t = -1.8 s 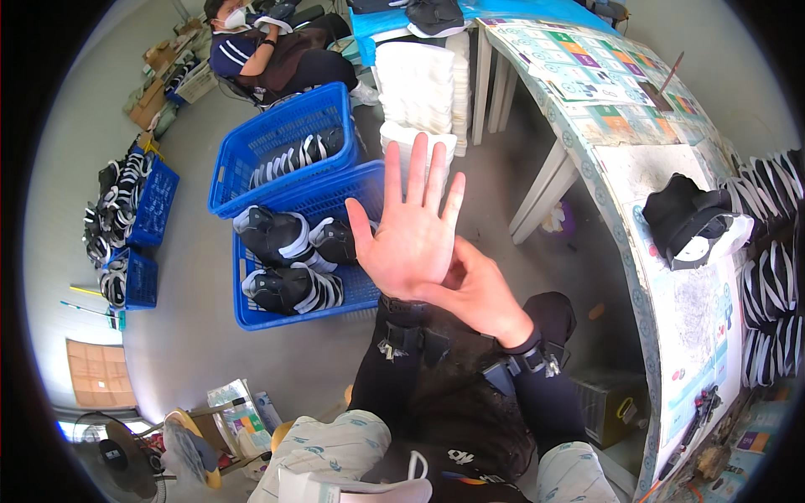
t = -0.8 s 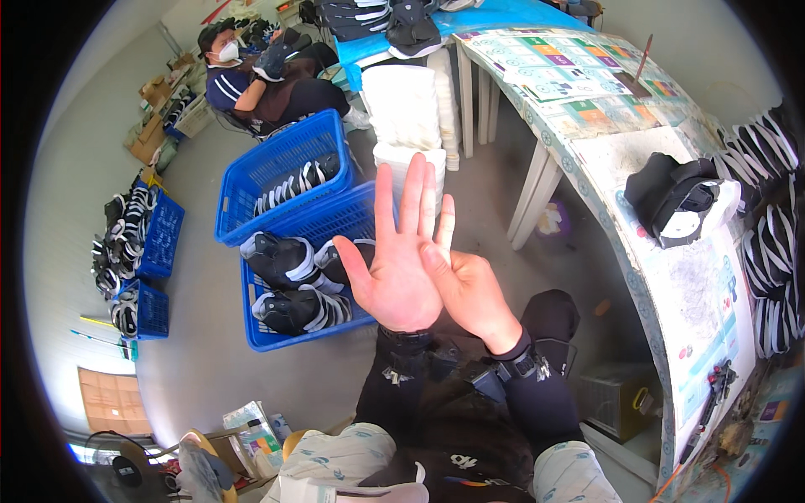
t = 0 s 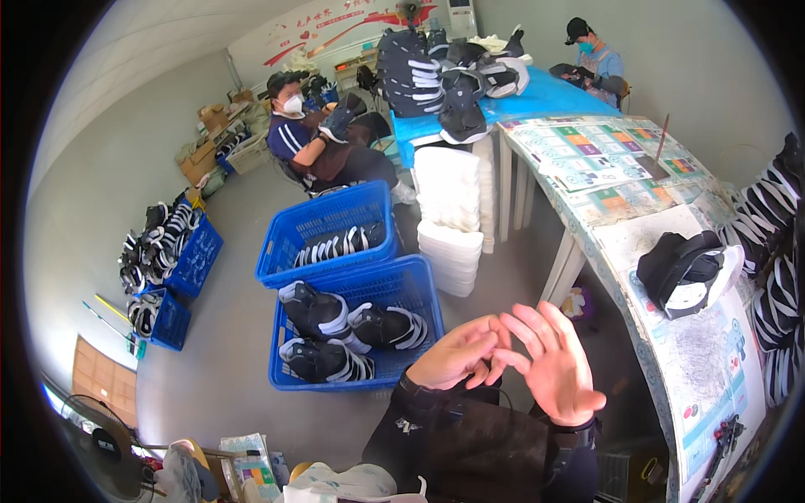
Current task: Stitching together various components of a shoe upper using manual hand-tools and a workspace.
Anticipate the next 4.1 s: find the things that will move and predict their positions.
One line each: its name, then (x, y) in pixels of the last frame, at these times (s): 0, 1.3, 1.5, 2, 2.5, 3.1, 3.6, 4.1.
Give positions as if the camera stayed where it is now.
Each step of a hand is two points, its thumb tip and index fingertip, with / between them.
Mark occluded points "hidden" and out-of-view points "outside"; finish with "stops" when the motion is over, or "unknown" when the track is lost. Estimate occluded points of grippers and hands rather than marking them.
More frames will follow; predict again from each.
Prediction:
left hand: (492, 320)/(501, 338) (494, 332)/(483, 354) (483, 332)/(499, 343) (479, 345)/(470, 362) (426, 328)/(430, 332) (422, 356)/(415, 362) (415, 361)/(413, 367) (416, 364)/(414, 372)
right hand: (602, 390)/(548, 305) (527, 393)/(530, 401) (521, 378)/(513, 389) (537, 340)/(527, 386) (561, 443)/(487, 468) (550, 382)/(571, 360) (571, 373)/(587, 364) (577, 374)/(589, 368)

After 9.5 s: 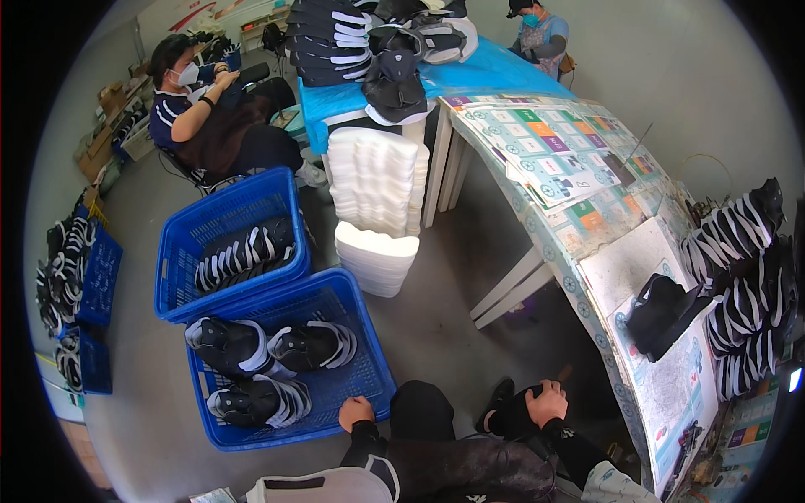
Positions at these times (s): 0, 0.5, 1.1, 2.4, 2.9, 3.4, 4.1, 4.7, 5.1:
right hand: (531, 389)/(545, 380) (531, 389)/(545, 380) (532, 388)/(544, 380) (536, 387)/(547, 378) (535, 387)/(546, 378) (533, 388)/(545, 379) (533, 388)/(545, 378) (533, 388)/(545, 379) (483, 418)/(481, 407)

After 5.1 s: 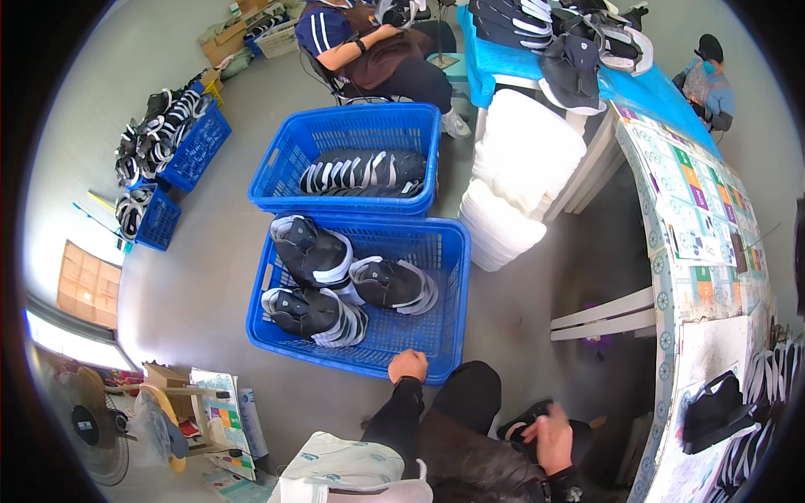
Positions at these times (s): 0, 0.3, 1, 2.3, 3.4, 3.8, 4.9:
left hand: (416, 350)/(413, 356) (417, 349)/(414, 355) (416, 349)/(412, 355) (411, 347)/(405, 350) (440, 387)/(433, 369) unknown
right hand: (526, 429)/(531, 418) (527, 417)/(546, 384) (529, 415)/(542, 381) (561, 422)/(569, 419) (557, 408)/(564, 403) (554, 404)/(562, 399) (547, 405)/(557, 401)

